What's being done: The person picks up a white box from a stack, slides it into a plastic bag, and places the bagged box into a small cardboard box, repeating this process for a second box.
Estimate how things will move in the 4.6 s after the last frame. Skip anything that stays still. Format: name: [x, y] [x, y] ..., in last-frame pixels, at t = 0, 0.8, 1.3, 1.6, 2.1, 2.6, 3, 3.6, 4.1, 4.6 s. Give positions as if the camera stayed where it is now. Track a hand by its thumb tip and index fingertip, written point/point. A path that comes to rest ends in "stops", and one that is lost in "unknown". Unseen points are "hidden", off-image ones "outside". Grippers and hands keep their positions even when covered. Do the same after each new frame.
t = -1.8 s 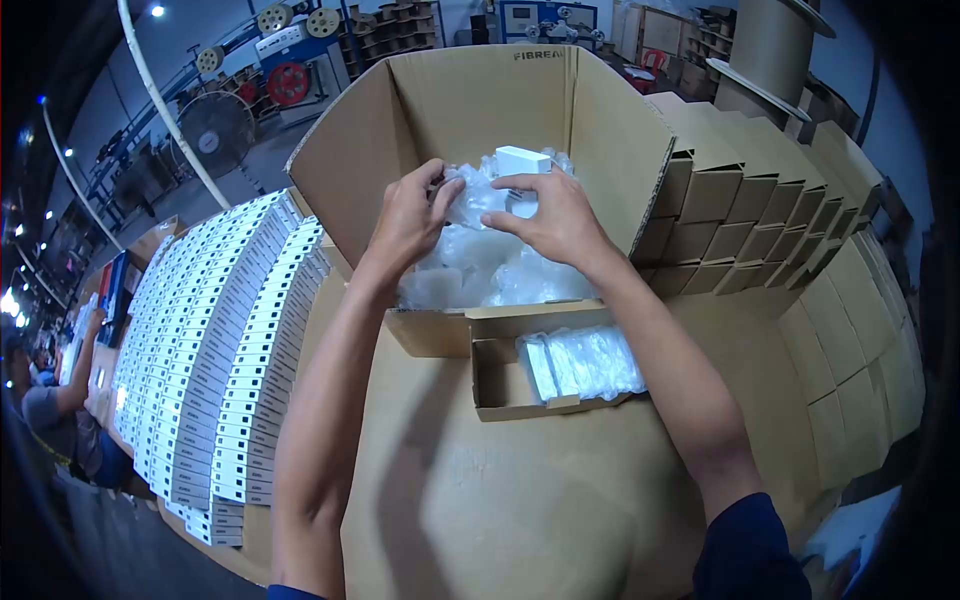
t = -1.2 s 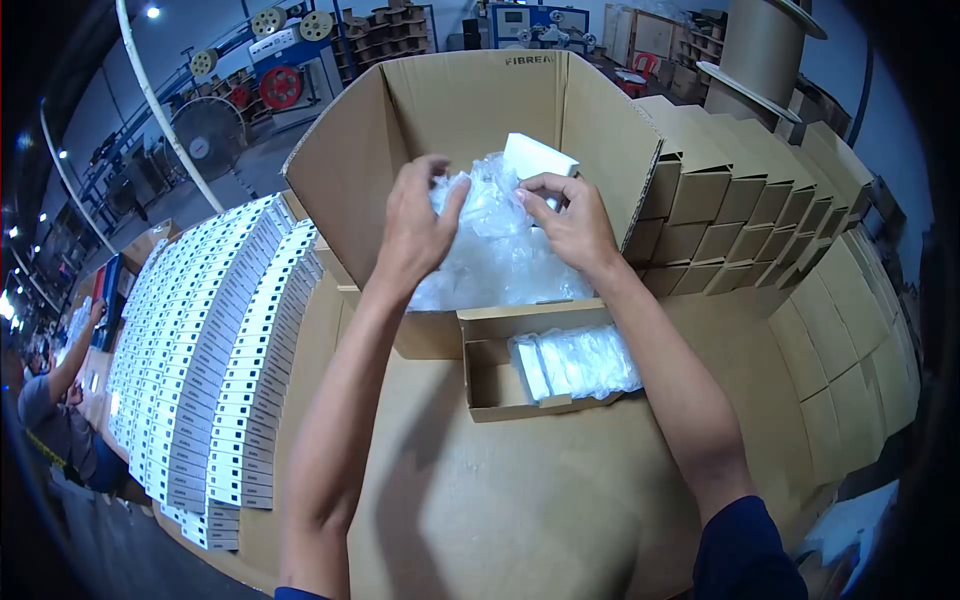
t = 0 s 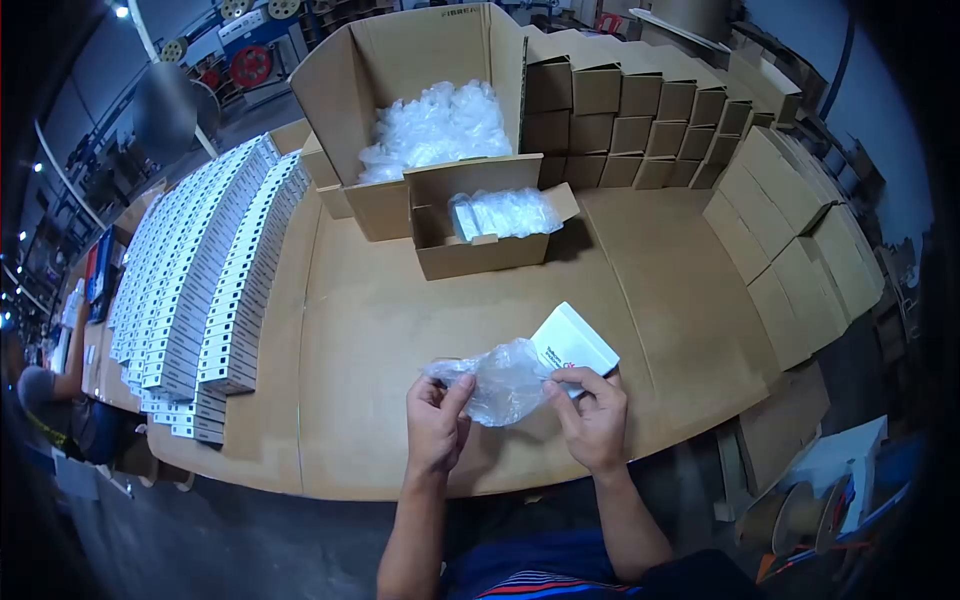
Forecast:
white square box with logo: [574, 346] [526, 362] [553, 386] [558, 378] [546, 401] [554, 397] [590, 366] [534, 387] [505, 390] [497, 387]
clear plastic bag: [497, 382] [524, 427] [509, 408] [510, 401] [510, 414] [508, 386] [509, 418] [504, 426] [512, 435] [497, 426]
left hand: [462, 371]/[462, 362] [520, 427]/[504, 406] [492, 402]/[477, 401] [512, 414]/[476, 387] [481, 366]/[476, 370] [503, 408]/[485, 377] [515, 435]/[496, 418] [516, 432]/[499, 407] [516, 439]/[500, 407] [459, 411]/[478, 395]
right hand: [543, 390]/[549, 378] [526, 404]/[527, 387] [531, 422]/[539, 415] [535, 416]/[548, 407] [542, 430]/[543, 427] [547, 407]/[541, 406] [589, 396]/[585, 368] [561, 398]/[543, 388] [531, 384]/[514, 369] [531, 401]/[536, 384]

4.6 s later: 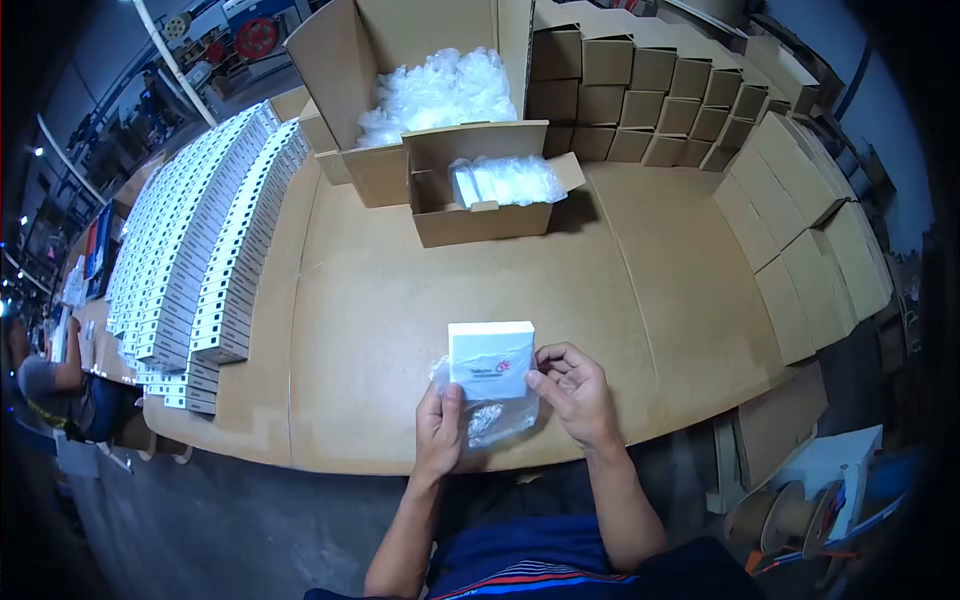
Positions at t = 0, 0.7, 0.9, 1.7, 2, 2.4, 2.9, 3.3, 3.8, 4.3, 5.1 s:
white square box with logo: [490, 360] [493, 383] [494, 385] [497, 391] [500, 390] [500, 387] [508, 381] [508, 382] [466, 278] [444, 170] [449, 189]
clear plastic bag: [489, 402] [490, 384] [494, 384] [497, 392] [492, 390] [494, 384] [496, 383] [501, 385] [460, 276] [440, 167] [445, 191]
left hand: [450, 384]/[470, 368] [448, 391]/[453, 345] [448, 391]/[454, 346] [484, 396]/[483, 365] [464, 381]/[477, 376] [450, 367]/[464, 374] [456, 370]/[454, 350] [491, 397]/[492, 377] [439, 316]/[423, 282] [428, 264]/[413, 210] [373, 325]/[335, 274]
right hand: [526, 377]/[531, 359] [539, 385]/[538, 371] [526, 384]/[519, 366] [516, 403]/[517, 379] [535, 386]/[534, 374] [517, 400]/[516, 372] [523, 395]/[525, 368] [527, 383]/[531, 351] [495, 291]/[502, 268] [444, 186]/[449, 171] [442, 211]/[460, 198]

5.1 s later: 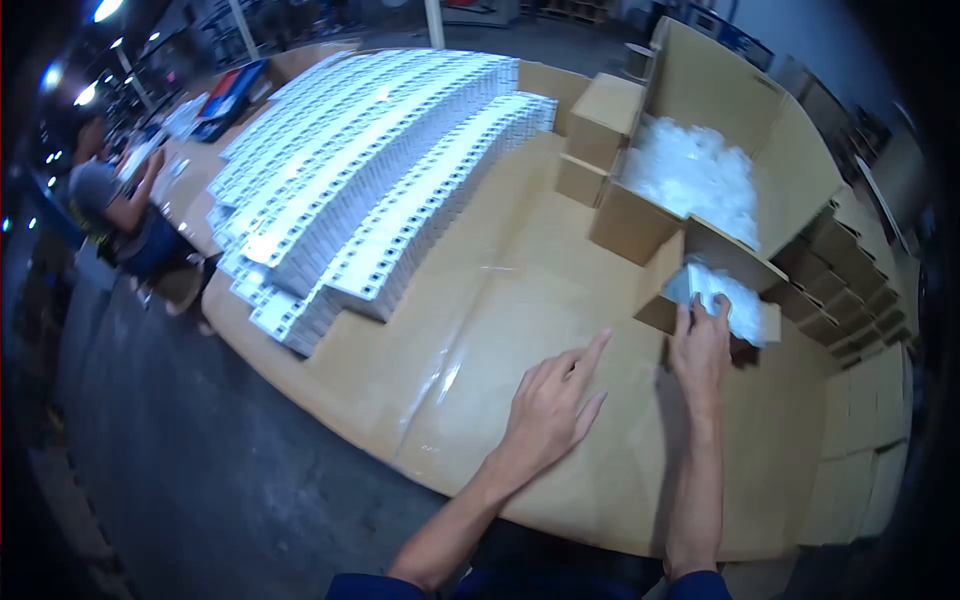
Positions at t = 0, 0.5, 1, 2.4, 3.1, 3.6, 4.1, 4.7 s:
white square box with logo: hidden [263, 309] [241, 300] [747, 154] [753, 169] [784, 241] [735, 444] [682, 495]
clear plastic bag: hidden hidden hidden [688, 147] [710, 128] [750, 265] [694, 481] [658, 497]
left hand: [598, 393]/[603, 332] [297, 298]/[219, 267] [271, 311]/[204, 287] [681, 150]/[676, 141] [713, 100]/[703, 100] [729, 219]/[726, 214] [705, 457]/[711, 436] [645, 458]/[655, 430]
right hand: [685, 308]/[697, 300] [383, 324]/[351, 274] [329, 285]/[286, 241] [732, 167]/[729, 153] [737, 158]/[735, 169] [785, 263]/[767, 279] [730, 474]/[718, 463] [677, 510]/[664, 513]

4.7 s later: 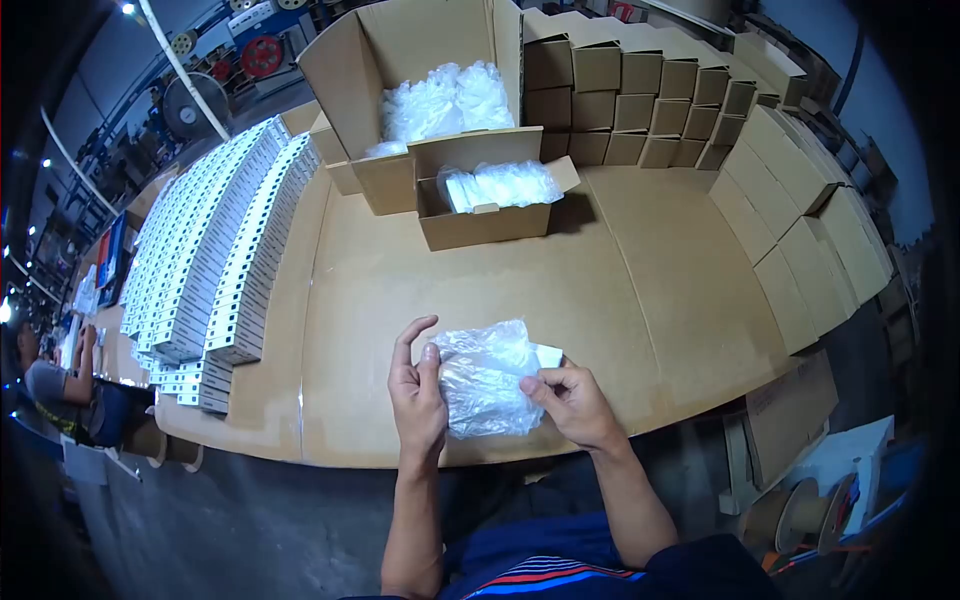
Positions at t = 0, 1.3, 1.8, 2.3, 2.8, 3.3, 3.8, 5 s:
white square box with logo: [533, 369] [553, 343] [550, 354] [546, 366] [565, 358] [606, 331] [537, 343] [518, 346]
clear plastic bag: [486, 379] [497, 379] [511, 391] [508, 404] [513, 373] [515, 394] [521, 405] [527, 405]
left hand: [434, 348]/[433, 320] [452, 364]/[442, 356] [502, 370]/[501, 348] [492, 368]/[488, 350] [455, 352]/[435, 320] [522, 405]/[499, 377] [530, 412]/[513, 383] [531, 418]/[514, 380]
right hand: [520, 384]/[523, 395] [538, 368]/[530, 377] [527, 383]/[531, 381] [533, 400]/[540, 390] [553, 388]/[562, 389] [618, 352]/[631, 319] [561, 364]/[552, 332] [537, 329]/[525, 320]

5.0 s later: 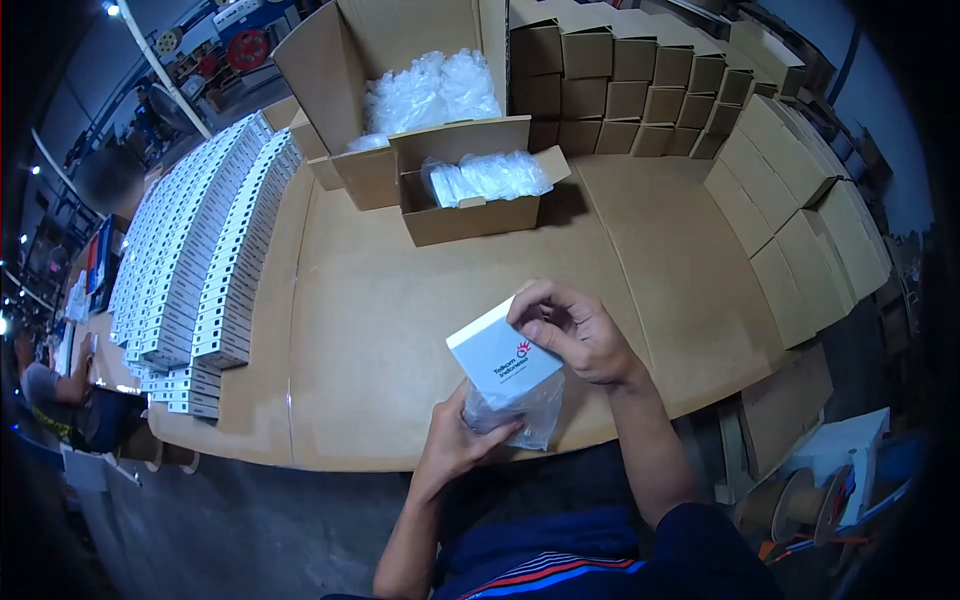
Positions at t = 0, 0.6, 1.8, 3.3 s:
white square box with logo: [506, 352] [496, 358] [492, 389] [508, 380]
clear plastic bag: [518, 408] [499, 397] [492, 387] [496, 380]
left hand: [521, 422]/[503, 382] [490, 404]/[485, 378] [441, 383]/[451, 342] [451, 378]/[438, 350]
right hand: [525, 334]/[512, 325] [520, 336]/[502, 331] [530, 362]/[533, 360] [529, 394]/[524, 359]

